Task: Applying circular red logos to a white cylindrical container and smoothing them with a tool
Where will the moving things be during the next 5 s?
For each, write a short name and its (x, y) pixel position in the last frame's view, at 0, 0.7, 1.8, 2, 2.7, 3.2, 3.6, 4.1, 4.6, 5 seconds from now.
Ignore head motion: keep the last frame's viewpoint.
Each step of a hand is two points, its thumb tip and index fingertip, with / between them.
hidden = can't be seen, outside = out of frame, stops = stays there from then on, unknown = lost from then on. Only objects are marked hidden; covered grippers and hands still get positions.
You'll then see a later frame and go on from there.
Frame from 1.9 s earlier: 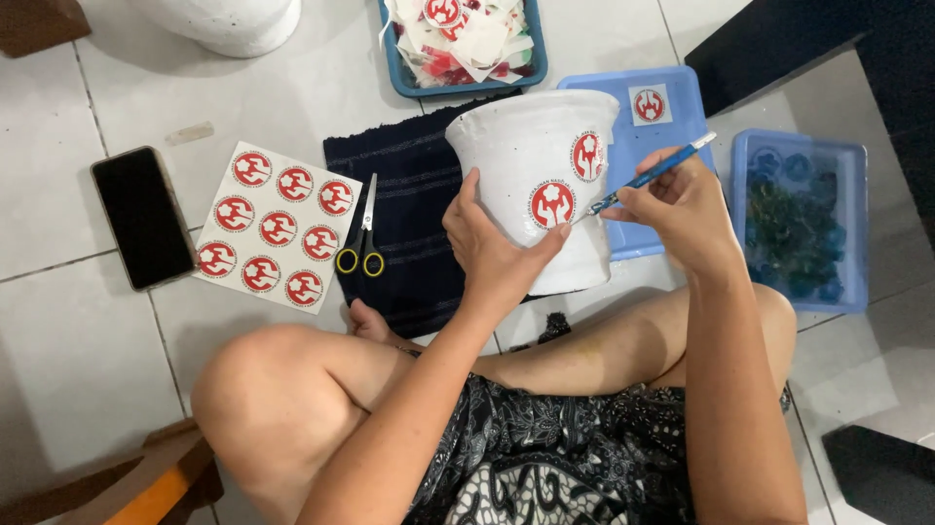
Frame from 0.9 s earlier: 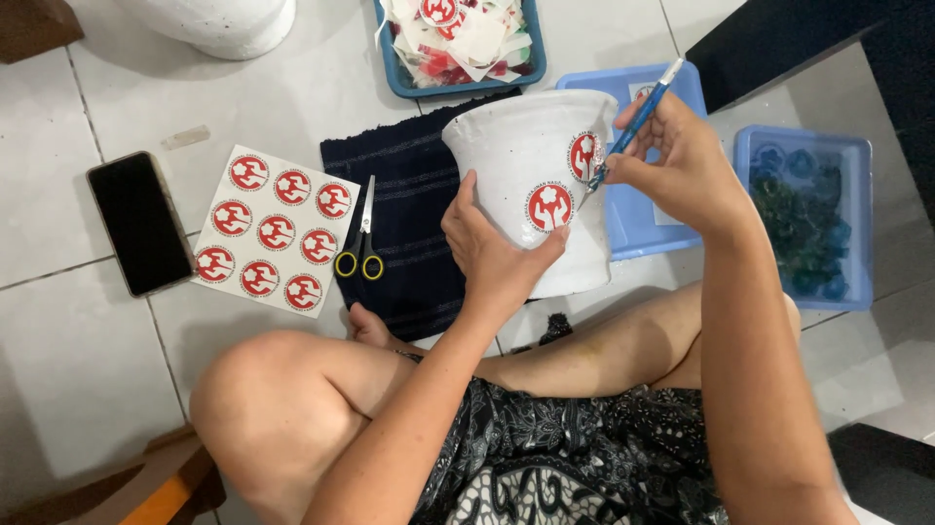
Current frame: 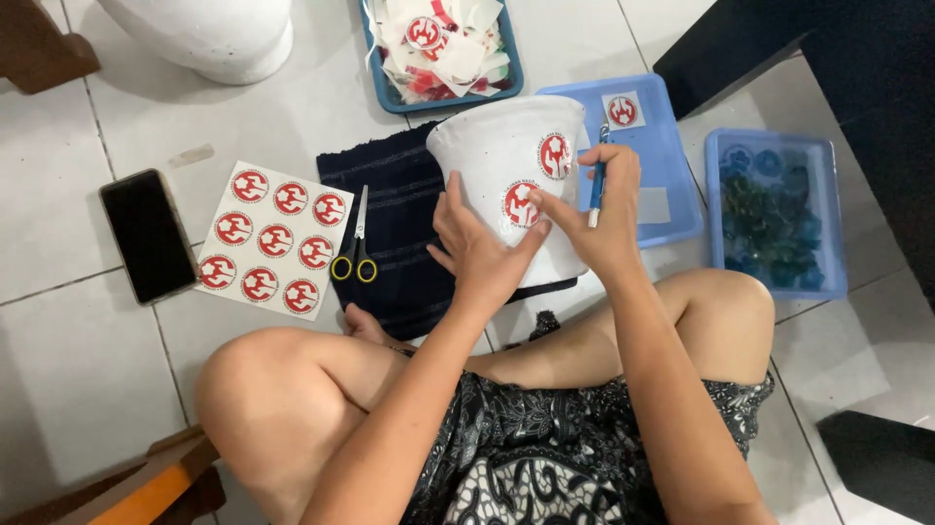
white cylindrical pot: (514, 187) (514, 188) (525, 194) (529, 198) (547, 197) stops
blue craft knife: (599, 178) (603, 212) (679, 205) (659, 196) (682, 171) (679, 171) (671, 167) stops
left hand: (549, 228)/(454, 170) (519, 232)/(461, 183) (551, 210)/(500, 140) (549, 190)/(495, 119) (439, 62)/(447, 40) (435, 55)/(403, 18) outside outside outside (451, 31)/(482, 20)
right hand: (533, 192)/(589, 161) (541, 226)/(592, 196) (630, 198)/(666, 184) (617, 189)/(648, 177) (647, 159)/(667, 156) (649, 157)/(662, 154) (648, 157)/(650, 153) stops

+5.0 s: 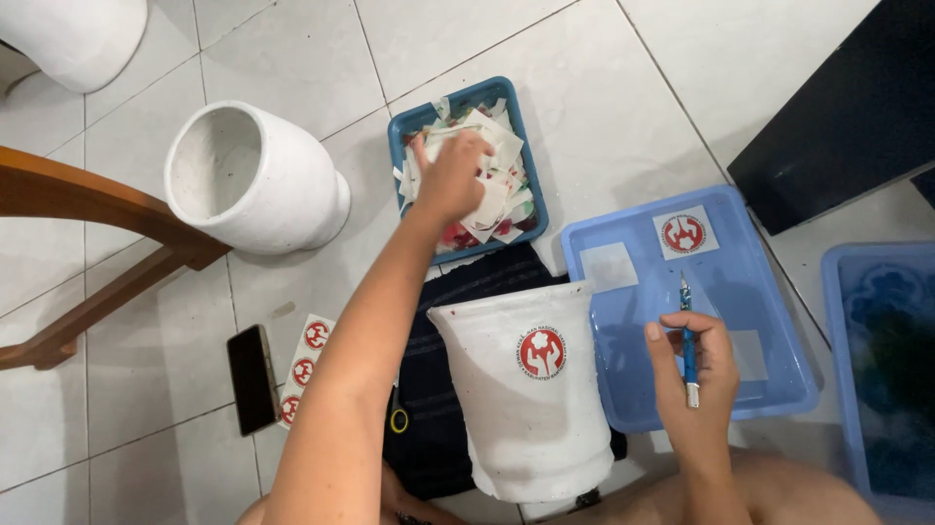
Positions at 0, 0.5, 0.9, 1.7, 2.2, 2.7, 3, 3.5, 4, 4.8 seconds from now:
blue craft knife: (688, 347) (685, 347) (687, 348) (683, 346) (737, 357) (779, 359) (787, 358) (744, 374) (512, 464) (444, 383)
left hand: (458, 184)/(494, 162) (513, 196)/(504, 161) (487, 135)/(489, 148) (516, 153)/(518, 163) (548, 146)/(525, 182) (660, 334)/(646, 334) (697, 316)/(671, 321) (459, 404)/(445, 442) (315, 418)/(327, 457) (416, 459)/(445, 508)
right hand: (654, 330)/(662, 323) (652, 327)/(660, 320) (659, 326)/(667, 323) (654, 325)/(662, 321) (714, 331)/(731, 332) (762, 338)/(778, 340) (770, 335)/(785, 342) (699, 371)/(714, 370) (475, 493)/(458, 468) (355, 507)/(374, 439)

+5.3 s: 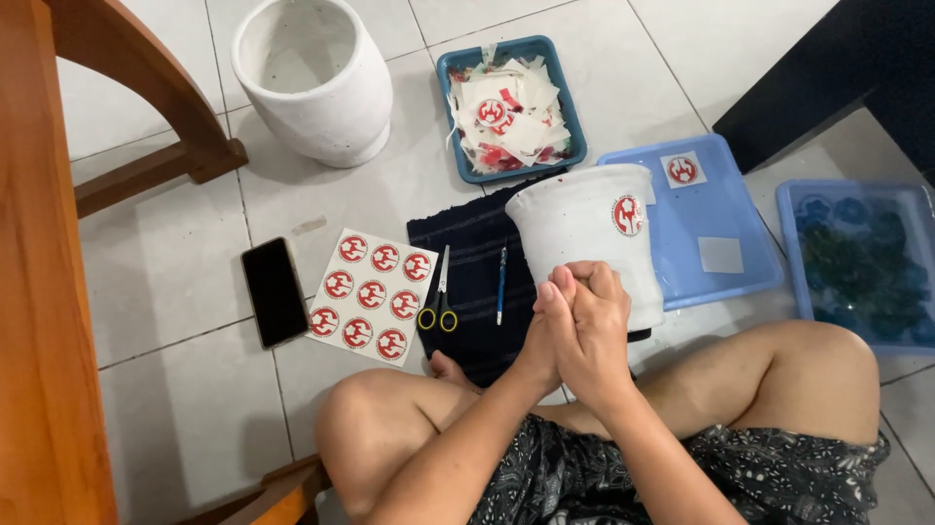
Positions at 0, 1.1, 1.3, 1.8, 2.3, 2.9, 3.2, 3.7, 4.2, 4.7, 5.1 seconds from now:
left hand: (582, 264)/(610, 302) (595, 269)/(612, 273) (563, 245)/(574, 225) (631, 294)/(633, 268) (543, 236)/(545, 226) (574, 185)/(569, 165) (536, 158)/(540, 159) (647, 182)/(645, 159) (630, 138)/(622, 141) (528, 56)/(527, 53) (525, 100)/(528, 106)
right hand: (547, 286)/(543, 292) (612, 274)/(592, 245) (676, 268)/(674, 224) (726, 271)/(684, 211) (751, 211)/(708, 203) (718, 192)/(709, 196) (728, 191)/(716, 195) (726, 189)/(719, 194) (739, 187)/(727, 191) (741, 182)/(728, 187) (725, 183)/(715, 189)

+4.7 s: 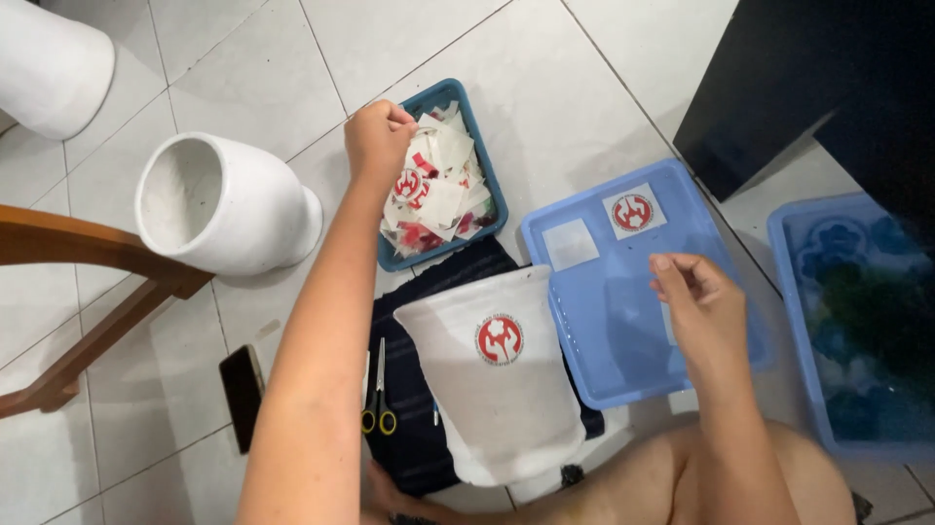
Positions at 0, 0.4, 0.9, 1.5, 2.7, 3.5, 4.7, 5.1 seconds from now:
white square backing paper: (671, 322) (671, 322) (671, 322) (671, 322) (621, 291) (648, 293) (645, 278) (641, 272)
white square backing paper: (570, 244) (570, 244) (570, 244) (569, 242) (596, 299) hidden hidden hidden
left hand: (413, 128)/(410, 126) (443, 159)/(453, 160) (450, 141)/(443, 135) (615, 304)/(595, 239) (602, 320)/(612, 311) (633, 283)/(613, 273) (620, 303)/(624, 276) (616, 302)/(620, 276)
right hand: (660, 259)/(654, 260) (650, 254)/(645, 258) (660, 264)/(653, 264) (709, 283)/(706, 269) (646, 298)/(639, 290) (651, 285)/(637, 264) (630, 279)/(627, 326) (629, 278)/(626, 317)

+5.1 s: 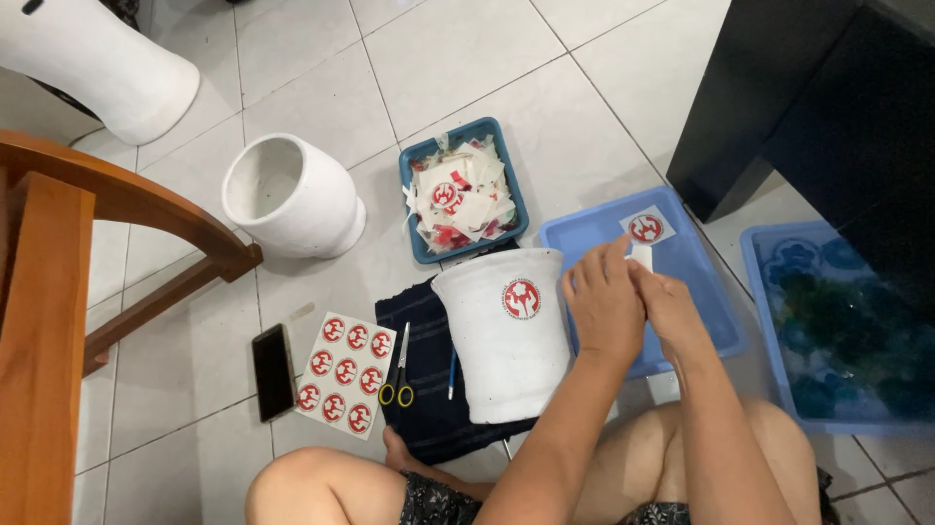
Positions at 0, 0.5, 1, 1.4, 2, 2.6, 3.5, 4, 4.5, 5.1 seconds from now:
white square backing paper: (640, 258) (653, 252) (653, 256) (652, 264) (462, 163) (449, 177) stops
white square backing paper: hidden hidden hidden hidden (605, 292) (611, 290) (626, 294) (626, 297) (626, 301) (636, 303)
left hand: (620, 266)/(624, 238) (636, 284)/(634, 247) (662, 260)/(636, 242) (628, 256)/(639, 272) (455, 163)/(426, 146) (620, 291)/(600, 286) (633, 307)/(633, 310) (625, 304)/(623, 312) (621, 296)/(617, 308) (631, 304)/(623, 312)
right hand: (630, 265)/(627, 299) (639, 250)/(641, 302) (656, 240)/(631, 291) (692, 234)/(618, 294) (613, 303)/(626, 269) (624, 299)/(634, 289) (642, 294)/(642, 281) (632, 299)/(646, 293) (635, 298)/(643, 296) (658, 282)/(664, 287)

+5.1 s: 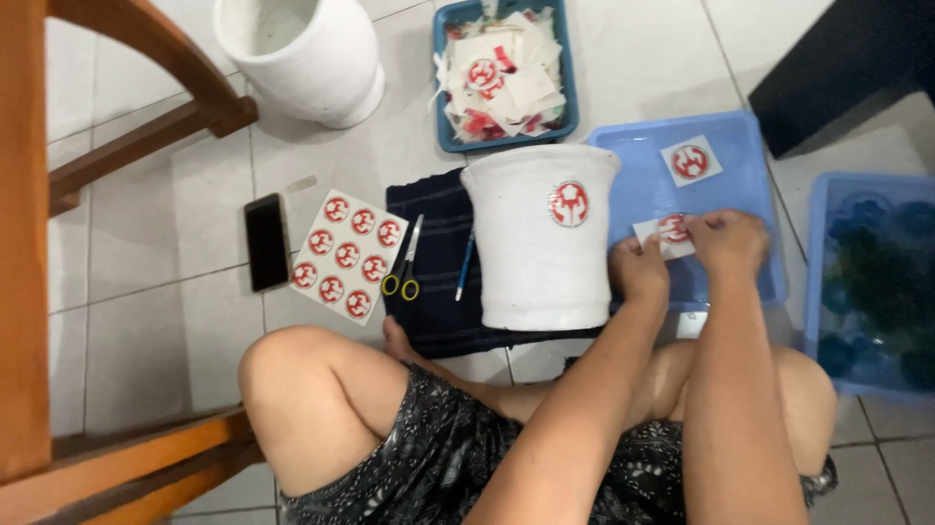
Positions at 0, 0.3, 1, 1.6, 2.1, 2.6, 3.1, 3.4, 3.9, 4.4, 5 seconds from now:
white cylindrical pot: (542, 236) (542, 236) (535, 232) (525, 234) (528, 235) (526, 231) (506, 237) (505, 236) (522, 233) stops
round red logo decal: (673, 229) (690, 220) (477, 291) (344, 243) stops
white square backing paper: (662, 238) (652, 236) (632, 232) stops
left hand: (659, 238)/(648, 244) (687, 257)/(639, 240) (466, 215)/(480, 204) (483, 228)/(459, 169) (489, 230)/(448, 162) (488, 202)/(472, 144) (468, 200)/(426, 165) (465, 207)/(431, 165) (476, 231)/(451, 149) (481, 229)/(454, 149) (491, 265)/(458, 149)
right hand: (695, 218)/(700, 225) (708, 203)/(717, 213) (585, 260)/(588, 266) (544, 248)/(540, 229) (514, 288)/(532, 235) (513, 294)/(523, 239) (514, 250)/(516, 208) (514, 247)/(537, 199) (505, 268)/(526, 215) (475, 306)/(486, 252) (508, 302)/(520, 249)

